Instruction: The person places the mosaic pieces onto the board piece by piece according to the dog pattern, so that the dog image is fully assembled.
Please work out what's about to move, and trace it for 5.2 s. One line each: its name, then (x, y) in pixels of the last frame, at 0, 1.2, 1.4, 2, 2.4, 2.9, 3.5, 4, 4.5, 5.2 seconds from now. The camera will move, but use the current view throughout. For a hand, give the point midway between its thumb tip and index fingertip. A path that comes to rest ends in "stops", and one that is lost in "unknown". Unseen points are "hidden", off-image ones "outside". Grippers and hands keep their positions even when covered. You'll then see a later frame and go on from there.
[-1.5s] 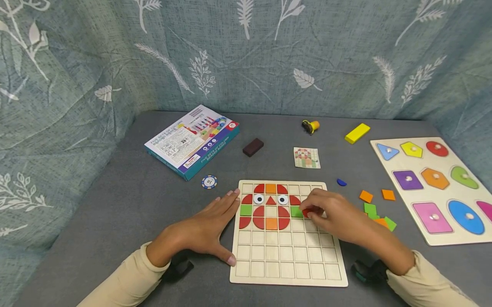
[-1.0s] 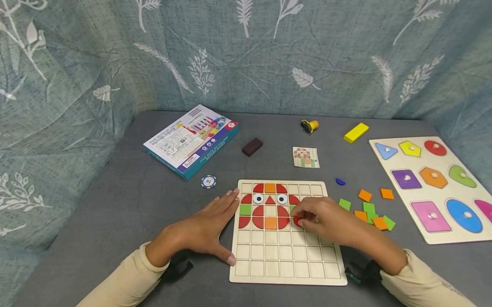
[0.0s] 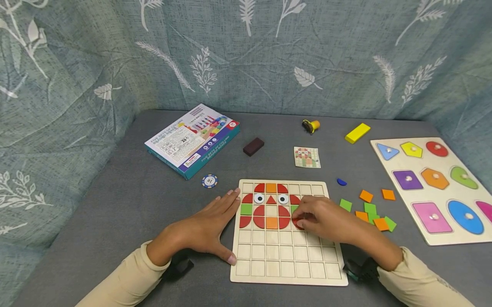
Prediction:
green square tile: (346, 205) (346, 205) (346, 205) (345, 204) (345, 205) (345, 205) (326, 201) (305, 214) (286, 224) (270, 236)
right hand: (283, 220) (328, 201) (334, 198) (333, 202) (332, 202) (329, 203) (313, 200) (293, 210) (275, 220) (259, 232)

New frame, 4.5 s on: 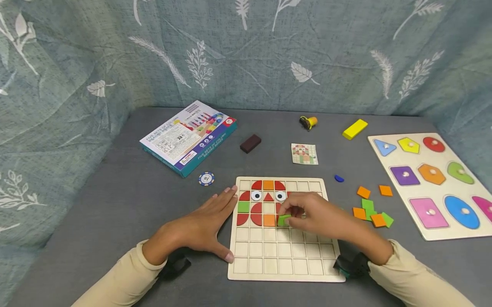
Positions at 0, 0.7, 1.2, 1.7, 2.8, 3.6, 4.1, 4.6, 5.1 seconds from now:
green square tile: (284, 221) (268, 234) stops
orange square tile: hidden hidden hidden hidden hidden (362, 192) (361, 192) (362, 193) (343, 195)
right hand: (272, 218) (256, 230) (256, 229) (261, 224) (327, 192) (350, 186) (346, 190) (345, 190) (329, 191)

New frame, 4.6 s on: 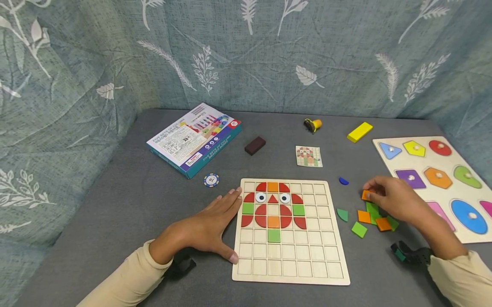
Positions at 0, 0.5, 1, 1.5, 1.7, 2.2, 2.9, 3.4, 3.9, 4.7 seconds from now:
orange square tile: (367, 195) (348, 197) (321, 211) (300, 224) (294, 225) (286, 235) stops
right hand: (350, 192) (334, 193) (308, 206) (287, 220) (280, 222) (276, 232) (280, 226) (309, 210) (340, 200) (348, 213)

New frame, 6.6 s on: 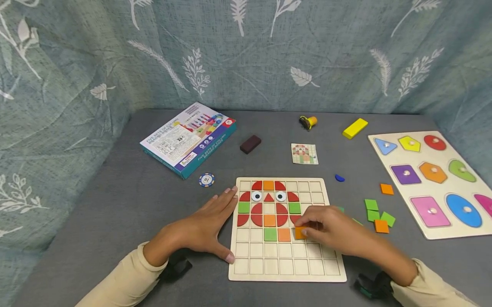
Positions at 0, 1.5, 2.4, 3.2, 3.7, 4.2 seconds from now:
right hand: (286, 227) (292, 221) (325, 209) (328, 199) (334, 201) (321, 201)

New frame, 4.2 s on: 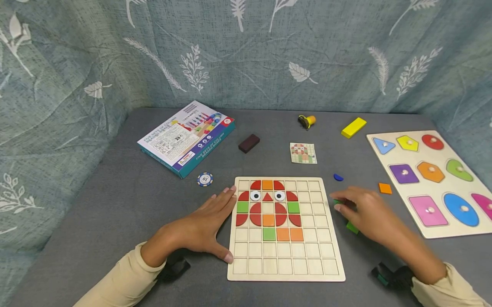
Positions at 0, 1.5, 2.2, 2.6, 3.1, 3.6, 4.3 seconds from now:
teal quarter-circle tile: (337, 202) (309, 235) stops
right hand: (320, 200) (295, 229) (296, 223) (307, 205) (324, 176) stops

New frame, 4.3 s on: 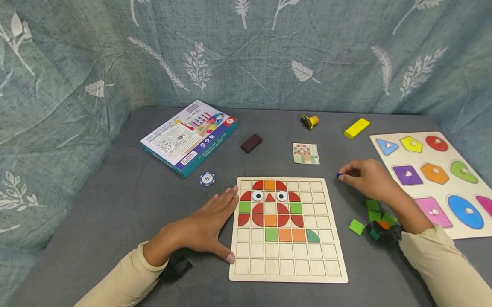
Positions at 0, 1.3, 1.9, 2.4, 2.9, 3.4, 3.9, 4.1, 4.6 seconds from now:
blue semicircle tile: (339, 176) (333, 202) (331, 220) (327, 236) stops
right hand: (327, 176) (320, 197) (318, 216) (315, 232) (314, 232) (314, 234) (323, 219) (329, 216) (340, 218)

